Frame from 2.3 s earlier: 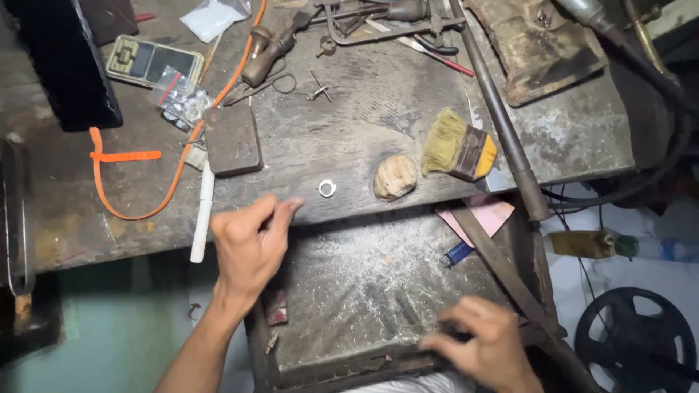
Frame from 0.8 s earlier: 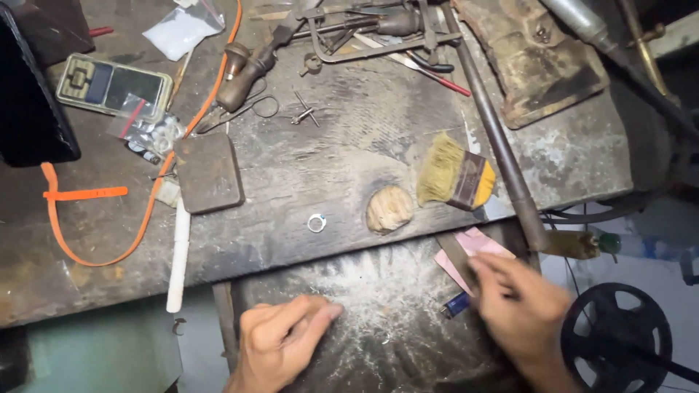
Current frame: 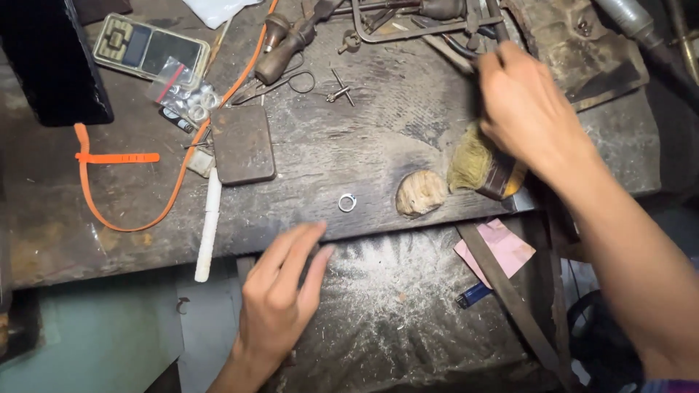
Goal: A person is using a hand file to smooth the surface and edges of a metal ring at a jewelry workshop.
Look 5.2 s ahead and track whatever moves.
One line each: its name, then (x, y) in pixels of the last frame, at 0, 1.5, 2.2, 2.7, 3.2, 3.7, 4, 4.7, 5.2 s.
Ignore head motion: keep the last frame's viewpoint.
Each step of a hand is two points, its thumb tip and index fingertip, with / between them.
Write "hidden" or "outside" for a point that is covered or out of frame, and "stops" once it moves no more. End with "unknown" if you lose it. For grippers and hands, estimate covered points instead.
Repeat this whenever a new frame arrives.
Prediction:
small silver ring: (347, 203) (437, 199) (441, 198) (448, 193) stops
slim hand file with red handle: (464, 63) (455, 213) (451, 204) (463, 215) (453, 203) (461, 222) (456, 206) (452, 200) (464, 232)
left hand: (331, 248)/(324, 227) (440, 193)/(440, 187) (446, 194)/(440, 188) (467, 202)/(447, 152) (454, 192)/(443, 155) (455, 192)/(444, 153) (450, 190)/(443, 155) (450, 189)/(444, 157) (454, 186)/(443, 161)
right hand: (493, 119)/(499, 78) (453, 241)/(456, 220) (453, 230)/(451, 210) (462, 239)/(464, 219) (462, 229)/(458, 207) (460, 246)/(462, 227) (458, 232)/(459, 212) (457, 224)/(458, 206) (470, 251)/(466, 238)

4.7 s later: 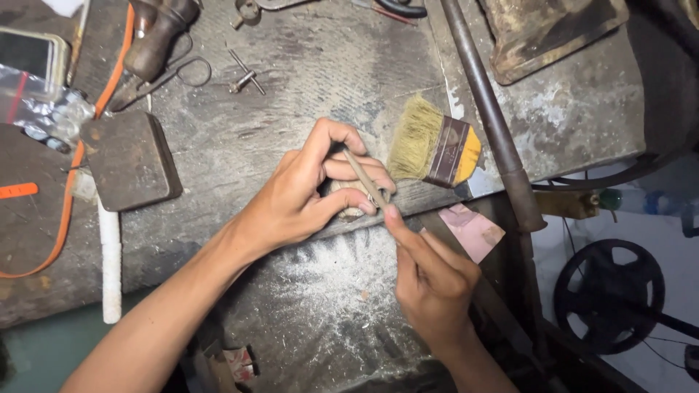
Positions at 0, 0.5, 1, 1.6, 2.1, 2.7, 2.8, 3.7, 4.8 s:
slim hand file with red handle: (383, 205) (402, 240) (396, 226) (396, 220) (425, 177) (410, 195) (411, 204) (414, 220) (378, 203)
left hand: (376, 194)/(362, 157) (376, 193)/(360, 163) (378, 196)/(363, 162) (382, 199)/(365, 160) (393, 226)/(386, 194) (378, 192)/(384, 200) (386, 203)/(385, 201) (381, 203)/(381, 193) (371, 187)/(358, 151)
right hand: (399, 227)/(392, 210) (415, 257)/(407, 244) (405, 245)/(398, 230) (407, 240)/(402, 222) (398, 216)/(409, 193) (420, 224)/(435, 193) (419, 234)/(433, 199) (421, 249)/(424, 222) (399, 224)/(384, 207)

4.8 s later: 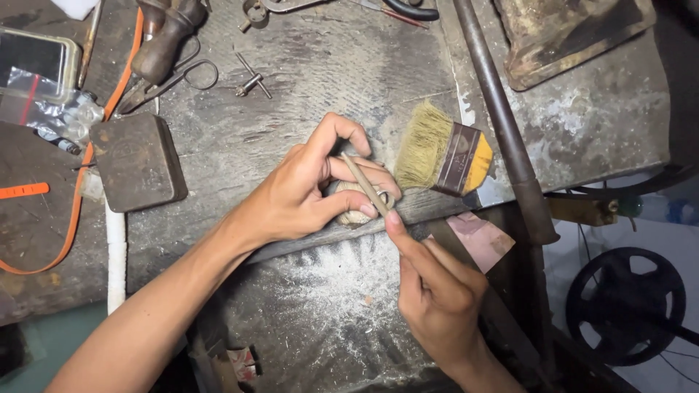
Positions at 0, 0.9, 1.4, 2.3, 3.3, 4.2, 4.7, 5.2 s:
slim hand file with red handle: (384, 212) (407, 251) (394, 224) (383, 207) (407, 251) (398, 233) (382, 207) (384, 211)
right hand: (405, 234)/(391, 217) (421, 270)/(411, 258) (410, 250)/(399, 233) (406, 230)/(389, 214) (422, 272)/(412, 261) (413, 258)/(403, 239) (401, 232)/(386, 216) (403, 236)/(391, 219)

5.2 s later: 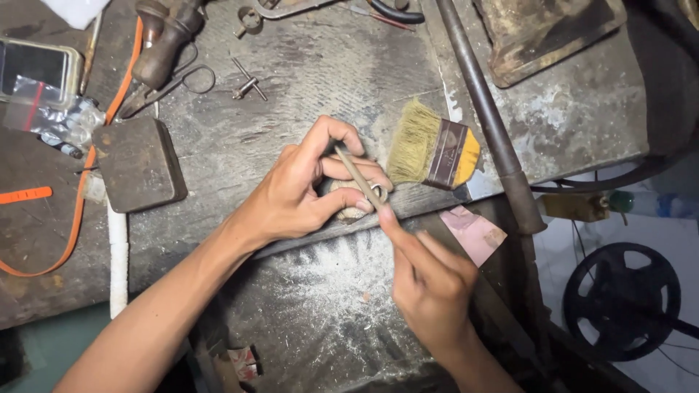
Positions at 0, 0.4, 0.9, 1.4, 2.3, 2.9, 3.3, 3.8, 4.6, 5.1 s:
small silver ring: (377, 193) (375, 196) (375, 192) (374, 193) (375, 194) (372, 201) (372, 204) (367, 206) (370, 207) (374, 206)
slim hand file with red handle: (378, 204) (382, 197) (395, 234) (405, 243) (403, 220) (394, 227) (395, 221) (392, 230) (398, 232) (383, 204)
left hand: (373, 197)/(356, 157) (376, 199)/(357, 153) (373, 198)/(360, 150) (371, 199)/(359, 152) (374, 199)/(362, 152) (369, 208)/(361, 169) (371, 211)/(371, 188) (371, 210)/(367, 196) (377, 212)/(369, 193) (370, 211)/(368, 194)
right hand: (397, 228)/(384, 211) (396, 225)/(391, 204) (403, 257)/(399, 237) (420, 260)/(410, 248) (411, 245)/(410, 223) (406, 252)/(398, 233) (402, 256)/(405, 232) (402, 252)/(394, 235) (407, 251)/(403, 234) (397, 225)/(389, 206)

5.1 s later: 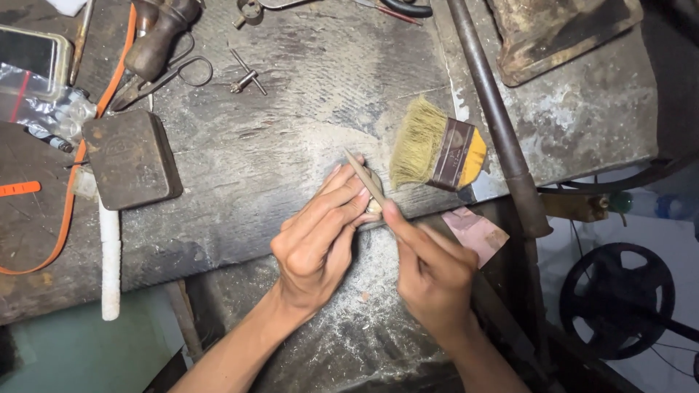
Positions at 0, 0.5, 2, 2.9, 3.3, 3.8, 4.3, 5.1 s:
slim hand file with red handle: (383, 204) (383, 204) (389, 216) (398, 231) (398, 230) (385, 200) (397, 225) (398, 223)
right hand: (398, 225)/(390, 206) (398, 225)/(389, 206) (401, 236)/(391, 221) (407, 253)/(402, 238) (414, 248)/(402, 235) (401, 223)/(391, 203) (408, 247)/(402, 231) (411, 246)/(403, 228)

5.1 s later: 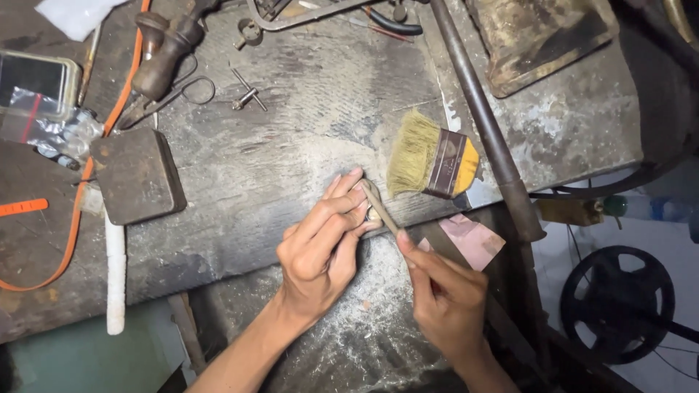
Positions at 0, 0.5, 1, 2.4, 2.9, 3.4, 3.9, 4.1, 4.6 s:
slim hand file with red handle: (396, 231) (388, 213) (391, 223) (408, 192) (392, 246) (391, 241) (383, 213) (391, 249) (387, 219)
right hand: (410, 254)/(402, 236) (400, 239)/(392, 217) (400, 249)/(397, 228) (409, 230)/(429, 193) (401, 271)/(401, 249) (397, 268)/(396, 246) (393, 240)/(389, 218) (399, 273)/(396, 253) (396, 242)/(393, 221)

